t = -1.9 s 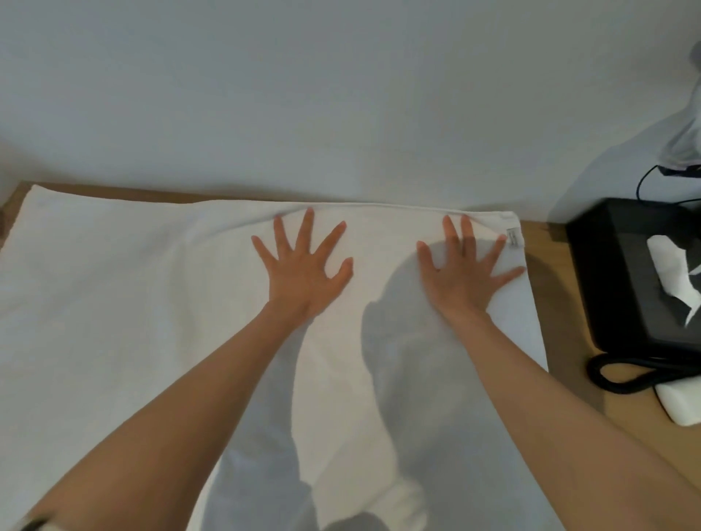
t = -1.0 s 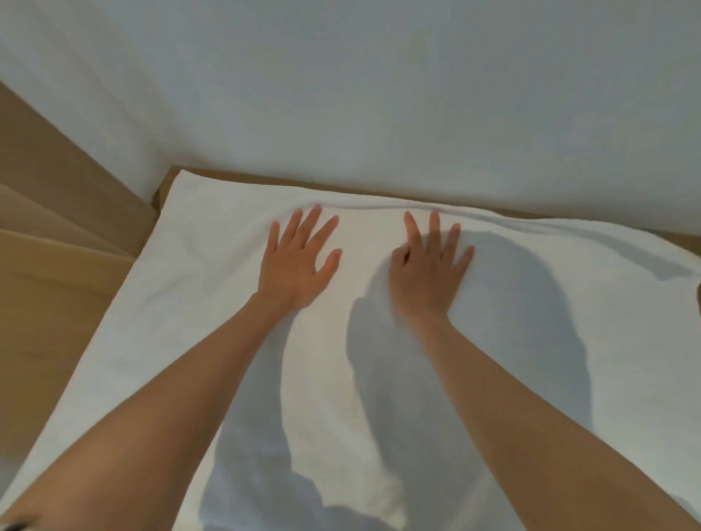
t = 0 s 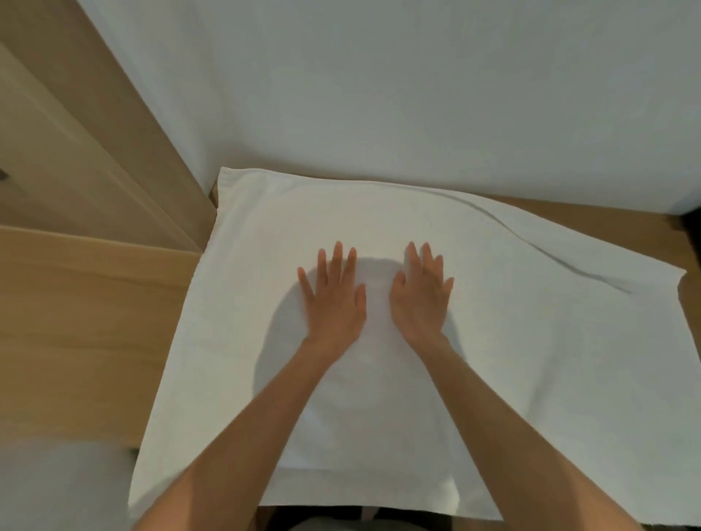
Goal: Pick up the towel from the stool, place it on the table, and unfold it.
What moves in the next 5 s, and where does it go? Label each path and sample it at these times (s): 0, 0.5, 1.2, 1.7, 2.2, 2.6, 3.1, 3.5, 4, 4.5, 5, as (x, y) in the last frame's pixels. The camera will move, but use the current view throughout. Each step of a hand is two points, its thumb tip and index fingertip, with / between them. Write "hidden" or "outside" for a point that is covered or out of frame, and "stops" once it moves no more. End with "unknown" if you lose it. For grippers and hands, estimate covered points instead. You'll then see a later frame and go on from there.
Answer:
white towel: (422, 334) (422, 334) (422, 334) (427, 349) (440, 373) (439, 410) (337, 351) (309, 373) (302, 398) (310, 395) (335, 426)
left hand: (359, 282)/(348, 247) (279, 361)/(261, 325) (493, 424)/(472, 378) (579, 451)/(556, 394) (573, 451)/(553, 395) (420, 438)/(409, 392) (151, 496)/(125, 466) (136, 485)/(148, 455) (157, 503)/(165, 476) (162, 504)/(167, 482) (84, 358)/(73, 386)
right hand: (405, 272)/(416, 242) (474, 369)/(481, 334) (568, 444)/(562, 403) (695, 486)/outside outside (670, 432)/(653, 460) (179, 451)/(184, 442) (152, 503)/(165, 474) outside/(160, 503) (172, 528)/(192, 488) (446, 449)/(443, 439)

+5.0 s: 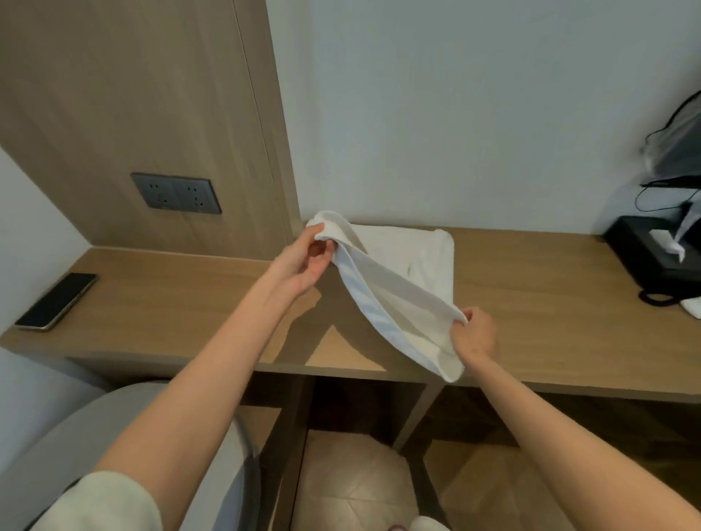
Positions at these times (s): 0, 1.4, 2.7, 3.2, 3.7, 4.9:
white towel: (400, 290) (469, 409) (445, 300) (437, 303) (431, 315) (429, 315)
left hand: (326, 227)/(326, 232) (174, 249)/(202, 243) (342, 240)/(354, 240) (367, 235)/(369, 234) (421, 272)/(418, 253) (364, 252)/(360, 251)
right hand: (457, 322)/(455, 319) outside (530, 242)/(529, 239) (494, 247)/(501, 253) (436, 269)/(437, 250) (461, 259)/(453, 253)

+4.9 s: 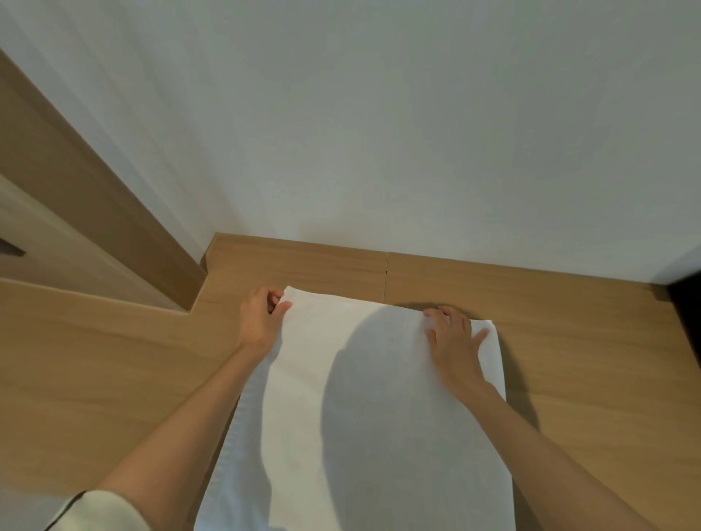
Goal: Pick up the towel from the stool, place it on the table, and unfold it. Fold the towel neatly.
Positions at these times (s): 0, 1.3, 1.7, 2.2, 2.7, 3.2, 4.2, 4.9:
white towel: (367, 422) (368, 416) (368, 416) (374, 423) (378, 405) (380, 380) (371, 450) (370, 452)
left hand: (286, 302)/(282, 299) (330, 327)/(330, 302) (335, 333)/(327, 300) (338, 359)/(340, 329) (341, 321)/(345, 294) (345, 294)/(348, 275) (246, 496)/(237, 446) outside
right hand: (433, 327)/(425, 311) (399, 337)/(394, 313) (408, 337)/(412, 307) (422, 363)/(424, 329) (422, 338)/(420, 306) (428, 308)/(424, 283) outside/(441, 495) outside

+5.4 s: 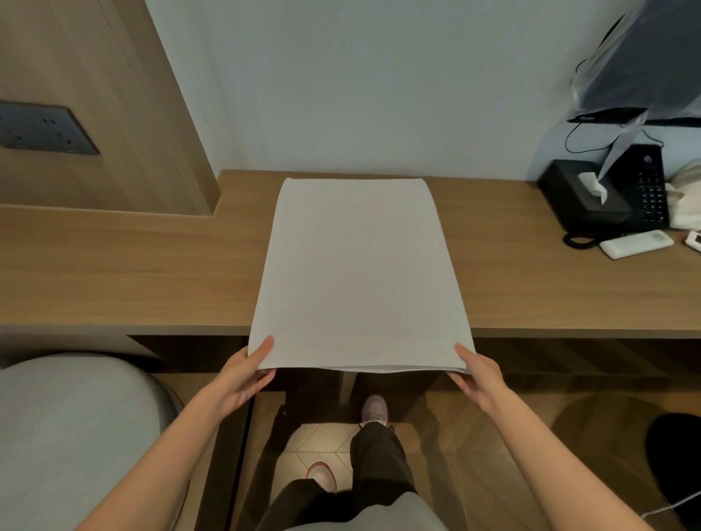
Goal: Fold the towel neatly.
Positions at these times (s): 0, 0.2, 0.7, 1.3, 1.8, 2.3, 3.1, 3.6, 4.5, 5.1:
white towel: (359, 272) (360, 272) (357, 255) (358, 237) stops
left hand: (274, 343)/(273, 344) (272, 344)/(270, 352) (254, 285)/(246, 279) (280, 244)/(270, 243) (282, 234)/(277, 239) (281, 225)/(279, 229) (274, 216)/(276, 223) (278, 222)/(279, 236) (328, 240)/(319, 219) (311, 283)/(308, 246)
right hand: (453, 348)/(453, 350) (460, 346)/(460, 348) (476, 296)/(481, 294) (450, 235)/(452, 237) (443, 236)/(440, 246) (439, 228)/(439, 235) (441, 223)/(439, 234) (437, 228)/(437, 240) (398, 245)/(406, 226) (404, 292)/(401, 251)

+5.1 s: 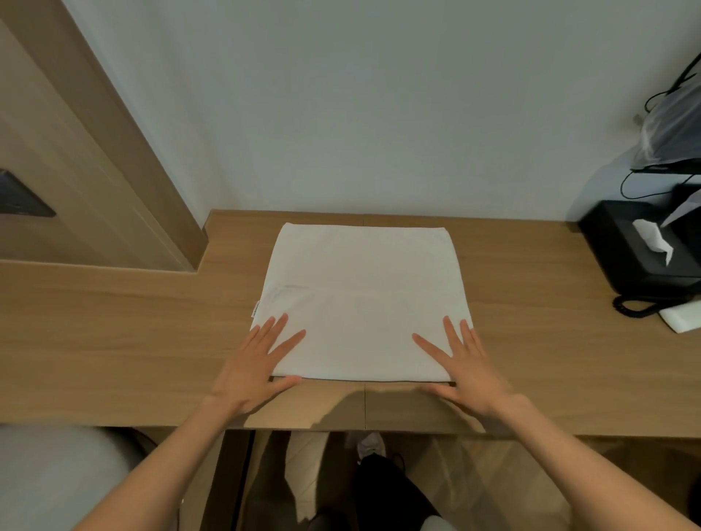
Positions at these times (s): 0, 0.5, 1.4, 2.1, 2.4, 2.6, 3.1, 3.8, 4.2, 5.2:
white towel: (364, 300) (360, 304) (362, 331) (362, 323) (364, 324) (365, 330) (364, 333) (364, 333) (364, 333) (362, 340)
left hand: (304, 375)/(302, 325) (251, 349)/(261, 333) (252, 287)/(247, 282) (268, 277)/(264, 277) (270, 289)/(261, 295) (271, 290)/(264, 292) (315, 303)/(313, 274) (321, 315)/(320, 286) (297, 312)/(286, 285) (291, 299)/(267, 277)
right hand: (418, 386)/(416, 333) (455, 369)/(451, 345) (468, 322)/(477, 325) (466, 307)/(465, 327) (466, 310)/(465, 326) (471, 321)/(467, 334) (431, 320)/(439, 291) (407, 330)/(414, 301) (425, 337)/(450, 308) (438, 321)/(462, 303)

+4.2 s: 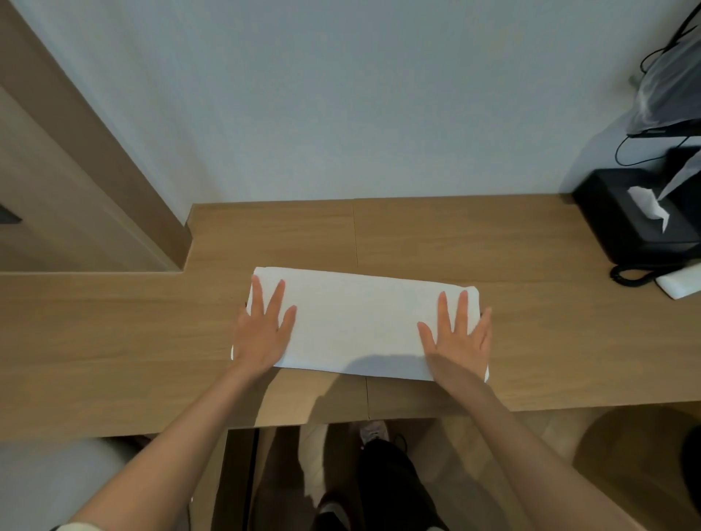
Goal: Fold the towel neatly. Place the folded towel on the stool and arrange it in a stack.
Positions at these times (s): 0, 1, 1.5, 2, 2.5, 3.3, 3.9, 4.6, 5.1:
white towel: (363, 324) (360, 330) (315, 359) (210, 490) outside hidden hidden outside outside
left hand: (291, 306)/(277, 279) (283, 293)/(257, 272) (211, 335)/(198, 316) outside/(4, 526) outside unknown
right hand: (424, 322)/(448, 291) (436, 306)/(459, 285) (404, 308)/(417, 281) (287, 400)/(299, 336) outside unknown

